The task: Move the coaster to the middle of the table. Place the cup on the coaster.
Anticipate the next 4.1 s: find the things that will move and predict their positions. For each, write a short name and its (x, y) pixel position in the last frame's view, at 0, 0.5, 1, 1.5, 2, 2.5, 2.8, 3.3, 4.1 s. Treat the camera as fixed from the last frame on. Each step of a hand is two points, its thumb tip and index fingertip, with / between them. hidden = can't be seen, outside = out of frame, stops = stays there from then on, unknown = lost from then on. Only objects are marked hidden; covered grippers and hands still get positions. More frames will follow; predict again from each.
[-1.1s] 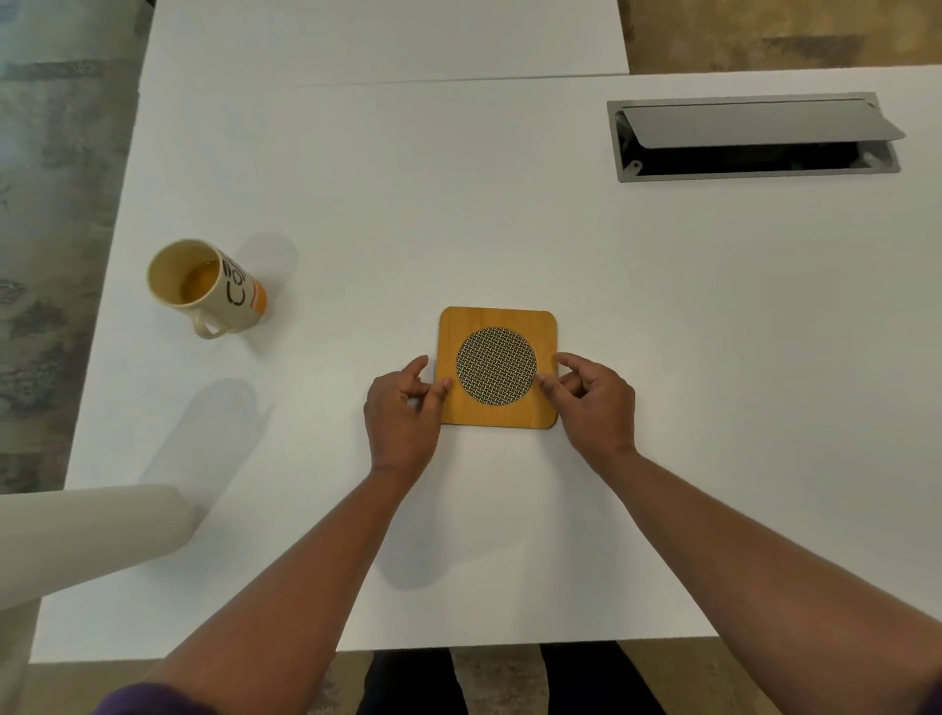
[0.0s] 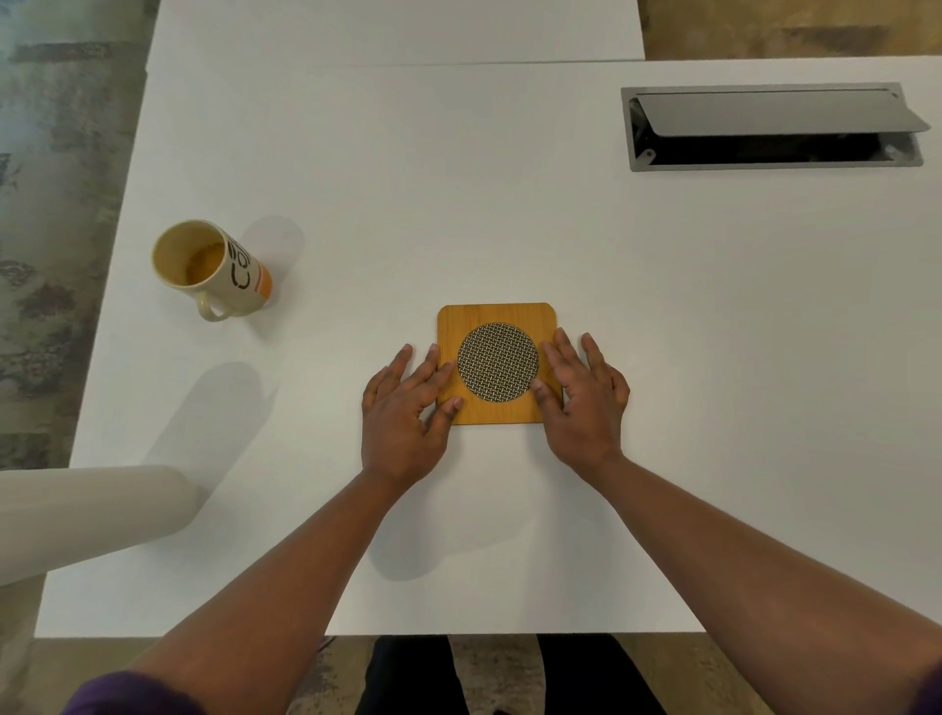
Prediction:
cream mug of coffee: (213, 270) (213, 270) (213, 270) (213, 270) (213, 270) (214, 263) (218, 264) (384, 286) (499, 344)
left hand: (454, 396)/(448, 361) (454, 397)/(448, 363) (451, 402)/(464, 379) (456, 403)/(479, 393) (250, 326)/(197, 305) (207, 311)/(206, 301) (213, 315)/(214, 306) (388, 346)/(387, 331) (496, 405)/(499, 390)
right hand: (539, 380)/(545, 342) (539, 380)/(546, 342) (537, 392)/(519, 372) (515, 377)/(502, 385) (322, 326)/(309, 290) (199, 305)/(203, 222) (197, 307)/(193, 229) (367, 330)/(383, 242) (498, 386)/(512, 302)

